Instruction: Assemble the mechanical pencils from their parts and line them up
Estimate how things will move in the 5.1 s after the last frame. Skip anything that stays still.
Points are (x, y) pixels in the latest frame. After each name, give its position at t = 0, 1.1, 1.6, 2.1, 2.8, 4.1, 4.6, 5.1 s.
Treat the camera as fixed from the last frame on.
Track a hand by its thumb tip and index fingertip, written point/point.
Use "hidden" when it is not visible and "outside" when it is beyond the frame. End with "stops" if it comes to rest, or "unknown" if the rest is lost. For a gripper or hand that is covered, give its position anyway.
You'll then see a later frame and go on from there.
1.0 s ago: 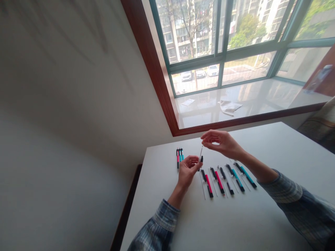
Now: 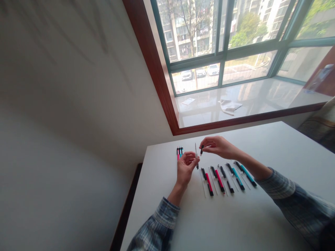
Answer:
black grip section of white pencil: (202, 151) (207, 140) (206, 142) (202, 150) (203, 151) stops
right hand: (202, 151)/(201, 149) (207, 142)/(206, 136) (206, 144)/(206, 139) (204, 149)/(202, 146) (206, 149)/(206, 149) (206, 150)/(206, 149) (205, 152)/(209, 151) (206, 151)/(210, 152)

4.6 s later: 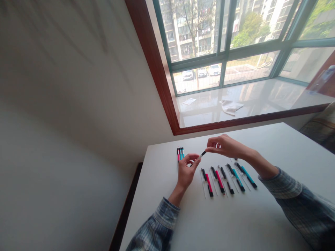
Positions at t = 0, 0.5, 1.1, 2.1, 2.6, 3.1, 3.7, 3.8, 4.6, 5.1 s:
white pencil barrel: (196, 161) (196, 161) (195, 161) (195, 161) (196, 161) (197, 161) (195, 155) (196, 155) (197, 157) (191, 157)
black grip section of white pencil: (204, 153) (205, 153) (204, 153) (204, 153) (205, 156) (206, 158) (203, 163) (203, 164) (204, 165) (198, 165)
left hand: (201, 159)/(200, 157) (201, 158)/(200, 157) (200, 158)/(199, 157) (200, 159)/(200, 158) (201, 160)/(201, 158) (201, 161)/(199, 157) (198, 158)/(186, 145) (198, 157)/(187, 146) (198, 158)/(190, 149) (188, 154)/(182, 148)
right hand: (206, 151)/(209, 151) (206, 151)/(210, 152) (206, 152)/(208, 152) (207, 154)/(207, 152) (204, 154)/(213, 158) (206, 159)/(210, 160) (205, 170)/(213, 170) (204, 170)/(214, 170) (206, 170)/(216, 170) (201, 172)/(193, 160)

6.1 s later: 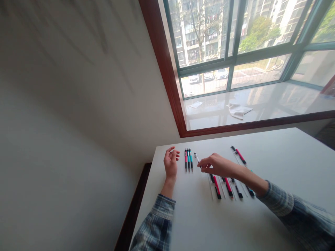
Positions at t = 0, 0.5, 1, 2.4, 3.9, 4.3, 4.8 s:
white pencil barrel: (197, 158) (196, 157) (193, 157) (193, 157) (191, 155) stops
black grip section of white pencil: (199, 167) (197, 166) (195, 165) stops
black grip section of pink pencil: (233, 149) (233, 149) (233, 149) (233, 149) (233, 149) (233, 149) (235, 141)
left hand: (175, 150)/(175, 148) (177, 152)/(177, 150) (180, 152)/(179, 151) (180, 152)/(180, 151) (184, 151)/(183, 151) (186, 152)/(185, 152) (187, 152)/(187, 152)
right hand: (201, 171)/(197, 170) (197, 171)/(194, 171) (196, 172)/(193, 172) (195, 171)/(195, 174) (238, 148)/(232, 139) (237, 152)/(230, 139) (236, 147)/(231, 135)

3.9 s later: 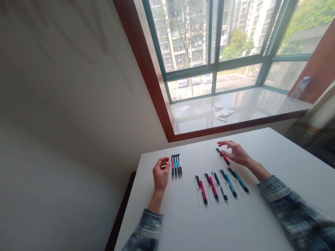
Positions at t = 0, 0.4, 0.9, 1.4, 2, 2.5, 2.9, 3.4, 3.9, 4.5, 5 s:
black grip section of pink pencil: (218, 151) (218, 151) (219, 146) (199, 170) (195, 170) (195, 152) (201, 157) (204, 157) (205, 158) stops
small metal pencil tip: hidden hidden hidden hidden (218, 144) (219, 143) (213, 153) (211, 157) (211, 157) (212, 159) (211, 160)
left hand: (170, 160)/(170, 160) (172, 160)/(172, 160) (173, 160)/(173, 160) (201, 173)/(198, 168) (197, 171)/(196, 169) (197, 154)/(196, 152) (202, 159)/(204, 158) (205, 159)/(206, 158) (206, 160)/(207, 158) stops
right hand: (223, 151)/(217, 143) (223, 155)/(215, 143) (221, 151)/(216, 140) (201, 177)/(192, 167) (219, 144)/(218, 144) (221, 143)/(220, 143) (215, 155)/(213, 152) (213, 157)/(211, 155) (213, 157)/(211, 156) (214, 158)/(213, 161) (213, 160)/(213, 161)

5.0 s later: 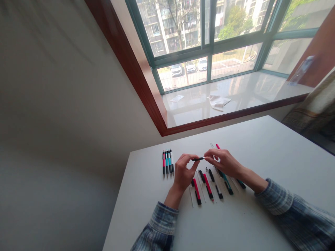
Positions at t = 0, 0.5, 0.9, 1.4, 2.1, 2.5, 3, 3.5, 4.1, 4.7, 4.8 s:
black grip section of pink pencil: (197, 159) (197, 159) (197, 159) (198, 159) (197, 159) (190, 159) (189, 158) (191, 154) (195, 156) (195, 159) (195, 159)
pink pencil barrel: (218, 147) (218, 147) (218, 147) (218, 147) (218, 147) (218, 147) (220, 156) (202, 161) (200, 163) (200, 166) (201, 166)
small metal pencil tip: (204, 158) (204, 159) (203, 159) (204, 163) (203, 163) (195, 165) hidden hidden hidden hidden hidden
left hand: (199, 160)/(200, 159) (199, 161)/(200, 159) (199, 162)/(200, 160) (203, 162)/(199, 155) (200, 161)/(195, 153) (192, 161)/(190, 156) (190, 159)/(190, 153) (196, 158)/(194, 153) (201, 160)/(200, 156) (202, 164)/(201, 161) (202, 165)/(202, 161)
right hand: (205, 159)/(205, 160) (205, 160)/(206, 161) (205, 161)/(205, 162) (205, 166)/(206, 168) (207, 162)/(206, 163) (224, 158)/(216, 142) (224, 165)/(214, 145) (208, 170)/(199, 146) (205, 171)/(199, 148) (216, 151)/(215, 150) (216, 150)/(216, 151)

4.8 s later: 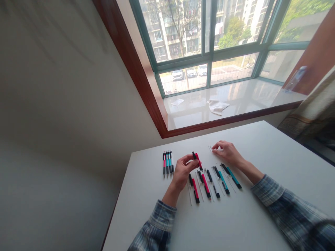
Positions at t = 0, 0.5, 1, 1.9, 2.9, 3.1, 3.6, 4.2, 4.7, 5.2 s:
black grip section of pink pencil: (194, 155) (197, 157) (194, 154) (177, 148) (180, 149) (187, 153) (192, 155) (187, 152) (188, 152) (192, 155)
pink pencil barrel: (199, 161) (199, 158) (196, 152) (179, 150) (176, 155) (185, 153) (190, 155) (185, 156) (186, 153) (192, 156)
thin white refill: (213, 154) (213, 154) (213, 154) (213, 154) (213, 154) (213, 154) (213, 154) (213, 154) (205, 153) (210, 142)
left hand: (200, 160)/(200, 157) (201, 161)/(201, 157) (198, 157)/(197, 153) (182, 150)/(179, 146) (183, 152)/(182, 149) (190, 155)/(189, 151) (195, 157)/(195, 153) (190, 155)/(188, 149) (190, 154)/(190, 150) (195, 157)/(195, 153)
right hand: (213, 149)/(213, 150) (211, 147)/(205, 145) (209, 149)/(209, 149) (208, 153)/(207, 154) (186, 178)/(186, 178) (199, 151)/(197, 148) (198, 152)/(197, 151) (210, 143)/(212, 145) (210, 152)/(210, 155) (209, 142)/(209, 140)

